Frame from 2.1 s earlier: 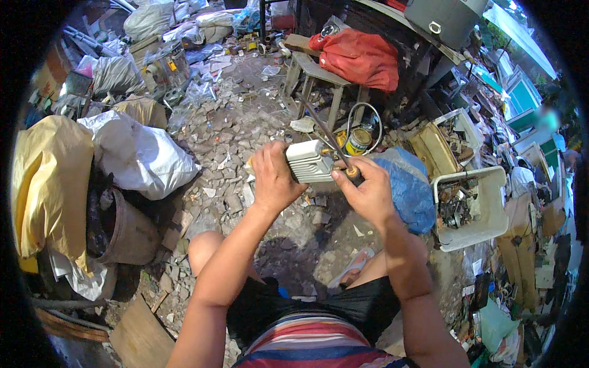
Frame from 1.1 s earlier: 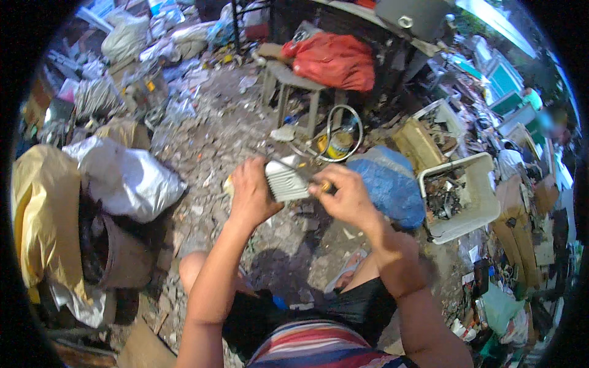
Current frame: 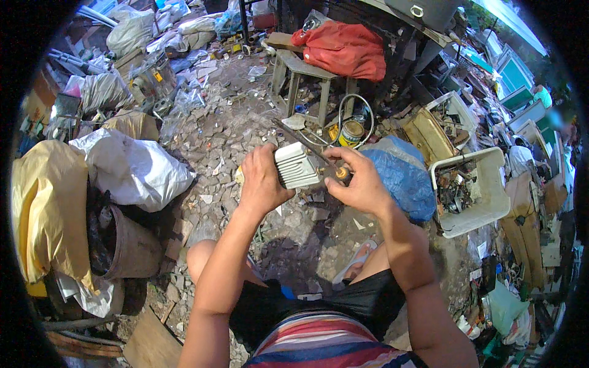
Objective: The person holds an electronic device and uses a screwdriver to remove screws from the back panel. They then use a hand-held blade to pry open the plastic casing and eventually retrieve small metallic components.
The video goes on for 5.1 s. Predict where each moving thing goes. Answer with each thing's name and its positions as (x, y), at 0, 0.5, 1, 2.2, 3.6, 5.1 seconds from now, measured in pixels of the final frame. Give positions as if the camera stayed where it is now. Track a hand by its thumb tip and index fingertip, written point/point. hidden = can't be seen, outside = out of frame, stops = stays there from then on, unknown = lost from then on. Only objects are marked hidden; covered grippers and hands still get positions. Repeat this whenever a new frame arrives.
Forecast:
screwdriver with black and orange handle: (317, 154) (311, 150) (319, 144) (332, 153) (268, 140) (271, 139)

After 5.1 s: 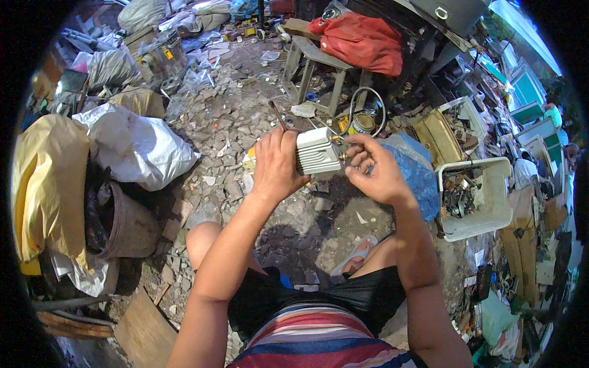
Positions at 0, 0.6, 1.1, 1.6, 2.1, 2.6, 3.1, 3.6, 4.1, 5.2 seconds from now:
white ribbed electronic device: (314, 152) (314, 152) (312, 153) (315, 152) (312, 154) (312, 154) (316, 160) (314, 168) (316, 179) (317, 172)
screwdriver with black and orange handle: (282, 123) (282, 124) (283, 123) (284, 123) (282, 125) (282, 123) (293, 128) hidden hidden hidden
left hand: (301, 172)/(297, 134) (301, 173)/(298, 135) (301, 172)/(297, 135) (303, 174)/(298, 135) (302, 175)/(298, 135) (301, 175)/(297, 135) (302, 179)/(303, 140) (298, 189)/(301, 146) (301, 200)/(308, 159) (302, 193)/(308, 149)
right hand: (342, 166)/(345, 150) (343, 164)/(345, 154) (346, 164)/(347, 154) (346, 164)/(345, 152) (343, 166)/(345, 157) (348, 161)/(347, 153) (353, 146)/(348, 142) (337, 161)/(339, 155) (341, 175)/(340, 163) (345, 169)/(347, 153)

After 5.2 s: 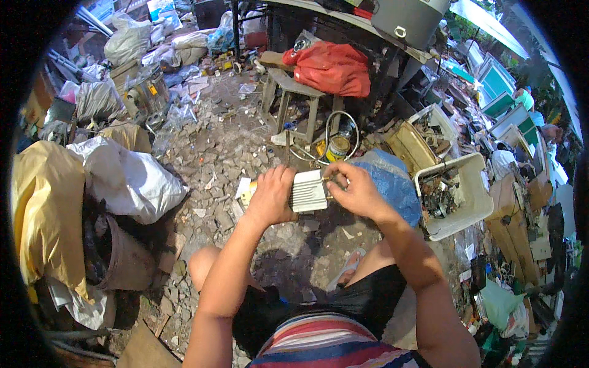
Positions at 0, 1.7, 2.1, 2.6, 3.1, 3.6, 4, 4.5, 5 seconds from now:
white ribbed electronic device: (305, 191) (308, 193) (309, 192) (308, 193) (306, 191) (313, 193) (313, 191) (265, 159) (234, 192)
left hand: (292, 212)/(294, 172) (293, 213)/(297, 171) (294, 212)/(298, 170) (293, 213)/(298, 172) (292, 212)/(295, 171) (297, 211)/(301, 173) (296, 211)/(299, 172) (259, 185)/(247, 151) (231, 214)/(220, 180)
right hand: (329, 186)/(329, 171) (330, 186)/(332, 171) (336, 180)/(338, 166) (333, 184)/(335, 172) (334, 181)/(337, 180) (335, 180)/(335, 176) (336, 180)/(338, 182) (354, 155)/(348, 155) (292, 237)/(289, 234)

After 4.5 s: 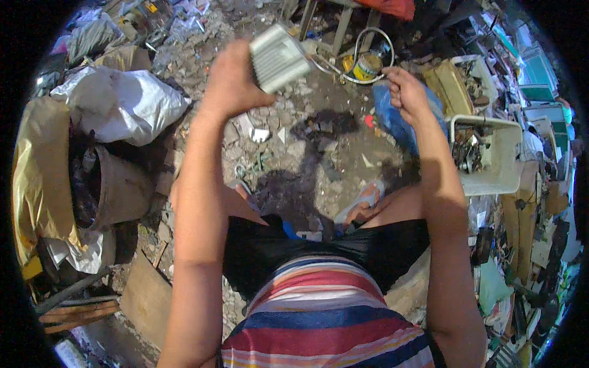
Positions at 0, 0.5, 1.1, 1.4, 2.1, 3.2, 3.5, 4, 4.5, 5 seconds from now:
white ribbed electronic device: (276, 59) (232, 98) (151, 104) (176, 81) (200, 67) (232, 63) (263, 75) (282, 90) (295, 95) (295, 86)
screwdriver with black and orange handle: hidden (186, 72) (168, 114) (200, 98) (162, 66) (252, 95) (292, 81) (312, 87) (316, 84) (278, 62)
small brass nut: hidden hidden hidden hidden (292, 115) (302, 92) (334, 65) (352, 69) hidden hidden
small brass nut: hidden hidden hidden hidden (306, 124) (315, 102) (342, 75) (361, 81) hidden hidden
left hand: (267, 90)/(253, 48) (227, 127)/(214, 83) (173, 122)/(148, 101) (196, 100)/(169, 82) (214, 89)/(187, 71) (244, 92)/(220, 61) (281, 113)/(264, 60) (306, 131)/(297, 68) (303, 116)/(282, 66) (319, 114)/(285, 57)
right hand: (390, 73)/(383, 72) (301, 157)/(298, 153) (288, 158)/(285, 156) (282, 114)/(283, 111) (325, 89)/(289, 101) (338, 69)/(298, 76) (377, 51)/(335, 45) (396, 60)/(355, 49) (351, 74)/(343, 71) (325, 111)/(320, 78)

